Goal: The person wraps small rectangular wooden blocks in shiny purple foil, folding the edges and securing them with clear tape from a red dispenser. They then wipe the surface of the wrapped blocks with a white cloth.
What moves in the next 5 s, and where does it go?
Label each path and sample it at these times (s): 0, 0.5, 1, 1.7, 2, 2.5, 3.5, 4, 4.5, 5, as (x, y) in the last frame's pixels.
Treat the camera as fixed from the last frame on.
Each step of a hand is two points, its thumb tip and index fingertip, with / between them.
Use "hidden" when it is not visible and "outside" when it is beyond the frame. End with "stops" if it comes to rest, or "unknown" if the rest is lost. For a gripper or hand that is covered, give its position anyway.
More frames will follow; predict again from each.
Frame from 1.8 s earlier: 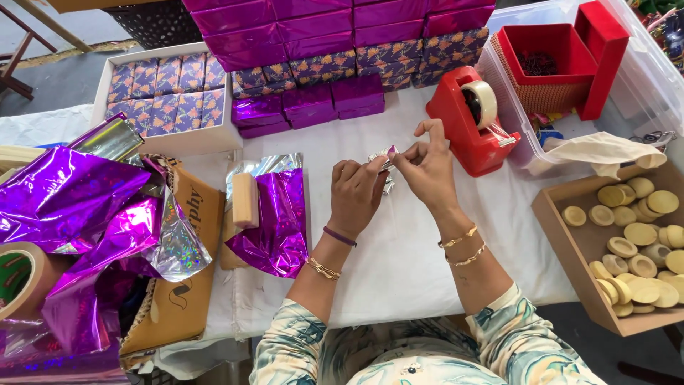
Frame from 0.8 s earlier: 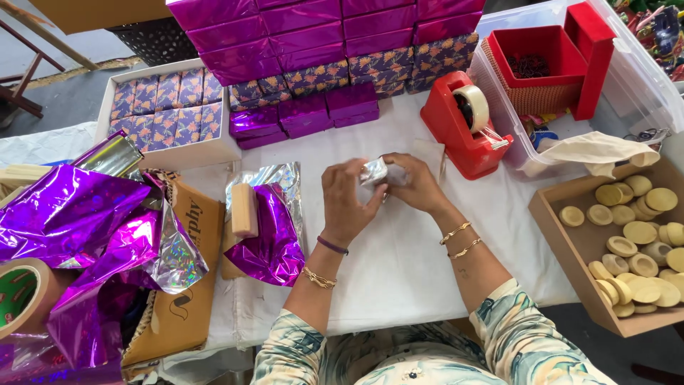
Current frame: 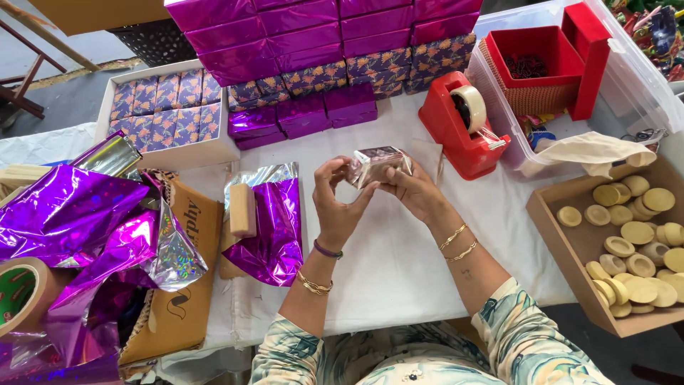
silver foil-wrapped block: (378, 167) (375, 166) (369, 182) (361, 185) (357, 176) (361, 175) (367, 185) (366, 184) (364, 191) (363, 186)
left hand: (379, 183)/(343, 159) (367, 180)/(349, 171) (377, 198)/(353, 146) (381, 195)/(353, 186) (337, 175)/(324, 156) (357, 177)/(352, 153) (356, 175)/(322, 147) (346, 184)/(348, 172) (384, 222)/(350, 188) (376, 217)/(340, 192)
right hand: (388, 169)/(381, 155) (386, 172)/(372, 161) (376, 193)/(378, 158) (365, 203)/(370, 155) (368, 195)/(372, 157) (368, 188)/(372, 162) (366, 188)/(372, 172) stops

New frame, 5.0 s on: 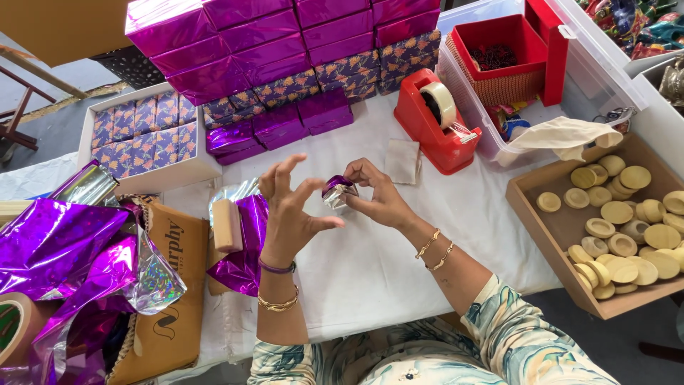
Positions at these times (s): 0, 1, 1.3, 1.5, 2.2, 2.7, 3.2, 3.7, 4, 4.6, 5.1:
left hand: (350, 223)/(314, 201) (342, 185)/(308, 161) (319, 187)/(306, 173) (336, 187)/(299, 164) (337, 192)/(315, 162) (334, 182)/(330, 173) (332, 185)/(314, 163) (335, 186)/(317, 162) (333, 185)/(337, 169) (341, 197)/(341, 185) (340, 197)/(333, 175)
right hand: (343, 198)/(345, 179) (348, 186)/(355, 169) (343, 196)/(347, 176) (342, 189)/(350, 173) (345, 184)/(354, 173) (340, 199)/(344, 171) (340, 199)/(352, 172) (349, 182)/(354, 173) (346, 188)/(342, 182) (348, 185)/(345, 177) (348, 193)/(346, 189)

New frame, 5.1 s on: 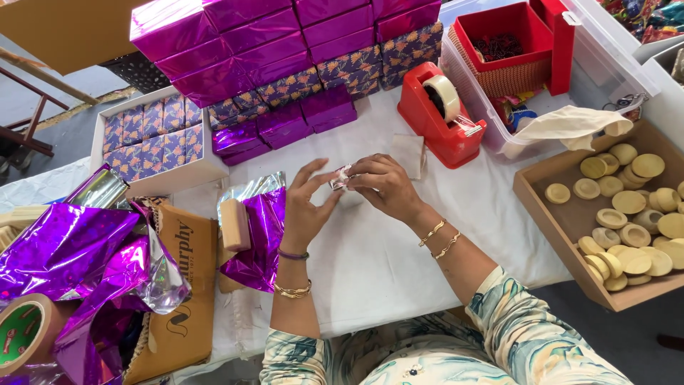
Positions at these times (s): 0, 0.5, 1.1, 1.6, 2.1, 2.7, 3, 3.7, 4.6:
silver foil-wrapped block: (343, 182) (346, 178) (346, 180) (346, 179) (347, 179) (326, 165) stops
left hand: (343, 193)/(336, 171) (341, 186)/(340, 180) (341, 186)/(339, 181) (341, 186)/(340, 181) (341, 185)/(339, 180) (324, 173)/(321, 168) (329, 173)/(326, 169) (336, 177)/(334, 173) (336, 179)/(333, 172)
right hand: (351, 189)/(349, 185) (470, 110)/(471, 105) (470, 124)/(474, 121) (475, 115)/(494, 94) (484, 134)/(500, 111) (481, 137)/(499, 115) (480, 136)/(498, 121) (359, 174)/(376, 157) (339, 163)/(361, 151)

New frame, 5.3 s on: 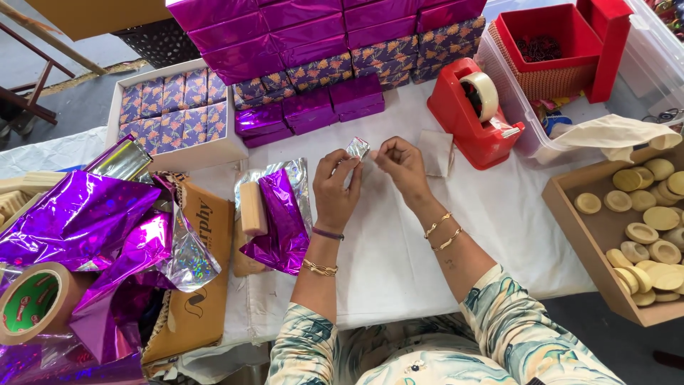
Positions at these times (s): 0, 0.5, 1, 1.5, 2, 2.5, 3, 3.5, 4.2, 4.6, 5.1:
silver foil-wrapped block: (358, 151) (363, 161) (366, 173) (368, 98) (351, 85) stops
wooden block: (252, 209) (252, 209) (252, 209) (252, 209) (252, 209) (252, 209) (252, 209) (247, 201) (390, 175) (376, 181) (376, 181)
small white cloth: (435, 153) (435, 153) (435, 153) (435, 153) (435, 153) (435, 153) hidden hidden hidden (408, 157) (380, 171)
purple foil sheet: (281, 225) (281, 225) (281, 225) (281, 225) (281, 225) (281, 225) (281, 225) (281, 225) (281, 225) (269, 261) (261, 323)
left hand: (360, 166)/(357, 160) (361, 172)/(351, 153) (358, 199)/(336, 144) (356, 180)/(318, 137) (360, 182)/(326, 140) (361, 175)/(338, 146) (257, 200)/(237, 186) (253, 220)/(230, 195) (395, 197)/(384, 169) (359, 189)/(346, 164) (289, 255)/(280, 252)
right hand: (374, 153)/(380, 155) (369, 177)/(365, 147) (385, 195)/(376, 143) (379, 119)/(385, 81) (363, 95)/(369, 55) (419, 152)/(419, 148) (411, 155)/(407, 151) (414, 149)/(416, 146) (423, 162)/(438, 150) (405, 162)/(415, 157) (381, 178)/(388, 170)

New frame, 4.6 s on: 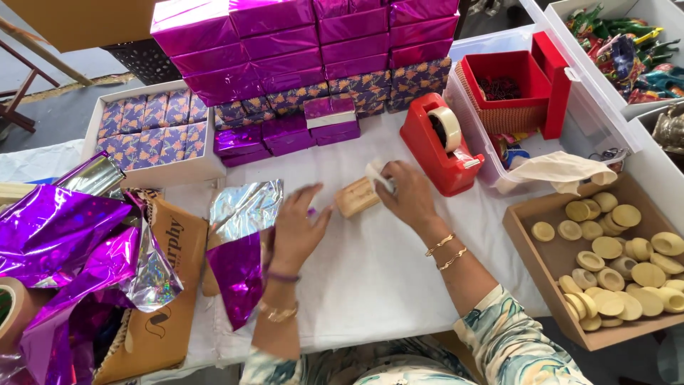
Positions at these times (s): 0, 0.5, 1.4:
small white cloth: (378, 178) (352, 190) (357, 190)
purple foil sheet: (239, 276) (229, 340) (248, 314)
silver holographic foil sheet: (246, 207) (246, 207) (236, 240)
left hand: (331, 207)/(319, 182) (260, 271)/(251, 268) (222, 259)/(235, 260)
right hand: (376, 182)/(385, 178) (353, 197)/(360, 189) (279, 274)/(256, 258)

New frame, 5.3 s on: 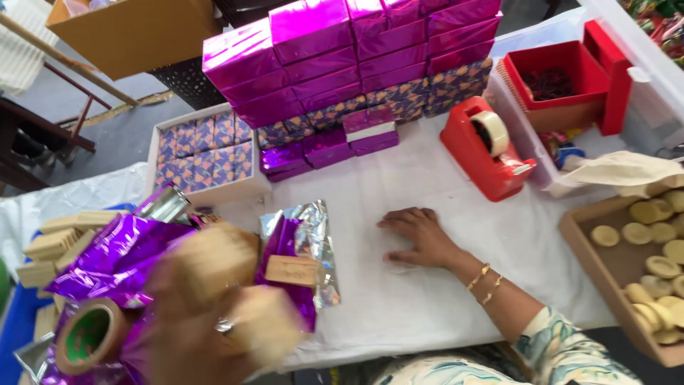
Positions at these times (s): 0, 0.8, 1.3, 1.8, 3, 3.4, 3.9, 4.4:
wooden block: hidden (368, 235) (368, 235) (383, 203) (377, 219) stops
small white cloth: (401, 244) (409, 209) (405, 203) (409, 197) (375, 217) (391, 255) stops
right hand: (391, 250)/(385, 227) (406, 207)/(403, 196) (408, 198)/(408, 187) (410, 191)/(411, 179) (419, 174)/(398, 152) (430, 173)/(383, 164) (427, 185)/(383, 172) (412, 199)/(379, 176)

